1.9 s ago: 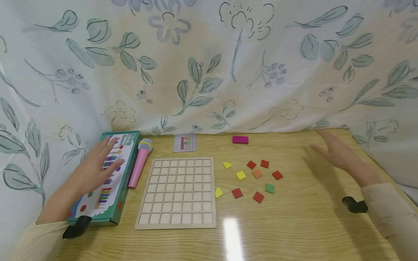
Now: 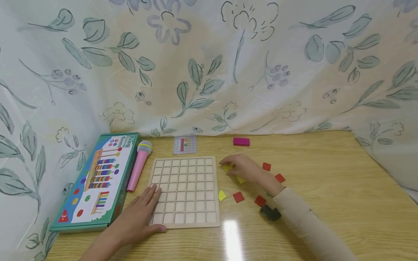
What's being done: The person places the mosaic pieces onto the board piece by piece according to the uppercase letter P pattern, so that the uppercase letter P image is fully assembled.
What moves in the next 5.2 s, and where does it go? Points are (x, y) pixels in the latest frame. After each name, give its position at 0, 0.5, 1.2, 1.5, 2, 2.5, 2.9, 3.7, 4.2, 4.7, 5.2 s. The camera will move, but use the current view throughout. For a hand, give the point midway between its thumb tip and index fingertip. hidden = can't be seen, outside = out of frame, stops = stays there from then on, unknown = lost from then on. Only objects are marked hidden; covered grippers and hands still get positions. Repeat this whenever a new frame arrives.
yellow triangular tile: (227, 168) (226, 167) (201, 169) (192, 170) stops
orange square tile: (259, 177) (259, 177) (259, 177) (259, 177) (259, 177) (259, 177) (259, 177) (258, 177) (258, 178) (246, 172) (219, 170)
right hand: (224, 170) (223, 168) (197, 165) (188, 167) (187, 167) (203, 162) (243, 164) (259, 178) (257, 178) (244, 172) (216, 168)

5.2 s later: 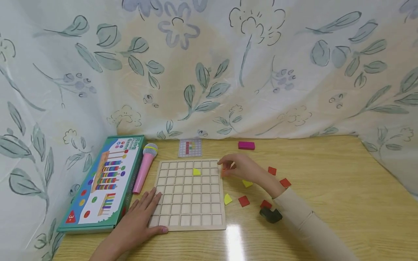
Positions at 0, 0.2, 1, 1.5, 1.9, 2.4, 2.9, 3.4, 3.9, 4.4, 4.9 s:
orange square tile: (225, 173) (215, 172) (189, 171) stops
red square tile: (272, 171) (272, 171) (272, 171) (272, 171) (272, 171) (272, 171) (270, 170) (262, 163) (231, 162) (200, 166) (180, 168)
right hand: (222, 171) (211, 171) (186, 169) (187, 169) (212, 160) (260, 164) (271, 168) (261, 160) (229, 159) (198, 164) (177, 165)

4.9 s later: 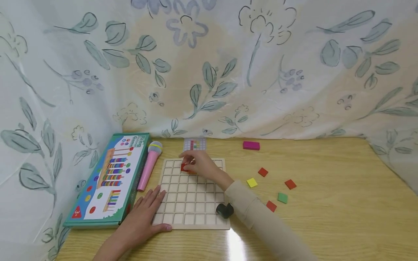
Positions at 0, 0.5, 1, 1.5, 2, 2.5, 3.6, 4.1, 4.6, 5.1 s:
red square tile: (263, 172) (263, 172) (263, 172) (263, 172) (263, 171) (258, 174) (202, 176) (184, 177) stops
right hand: (182, 164) (182, 168) (197, 161) (247, 161) (263, 170) (257, 170) (198, 174) (180, 175) (181, 177) (200, 173)

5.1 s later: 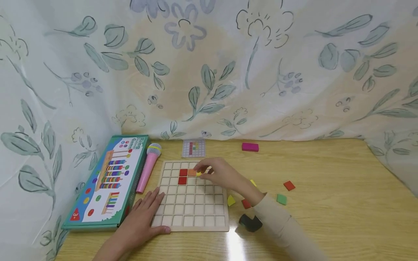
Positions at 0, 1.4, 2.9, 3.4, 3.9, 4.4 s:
red square tile: (289, 186) (287, 186) (202, 180) (183, 185) (181, 190) (181, 190)
right hand: (199, 175) (285, 183) (198, 177) (180, 182) (177, 187) (184, 183)

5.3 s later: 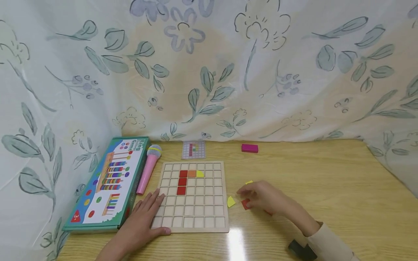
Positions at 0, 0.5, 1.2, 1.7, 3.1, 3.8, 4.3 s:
red square tile: (246, 204) (246, 204) (227, 193) (194, 192) (179, 200) stops
right hand: (242, 201) (244, 204) (224, 190) (191, 191) (180, 196) (239, 191) (263, 208)

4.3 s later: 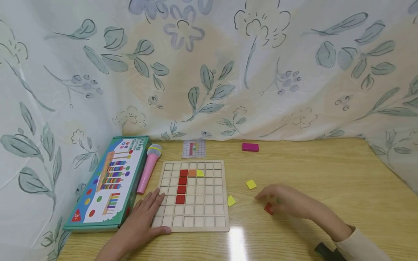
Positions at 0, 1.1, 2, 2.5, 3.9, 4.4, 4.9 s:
red square tile: (269, 208) (256, 200) (209, 198) (183, 206) (179, 210) stops
right hand: (264, 206) (251, 197) (205, 197) (180, 204) (235, 188) (277, 198) (270, 193)

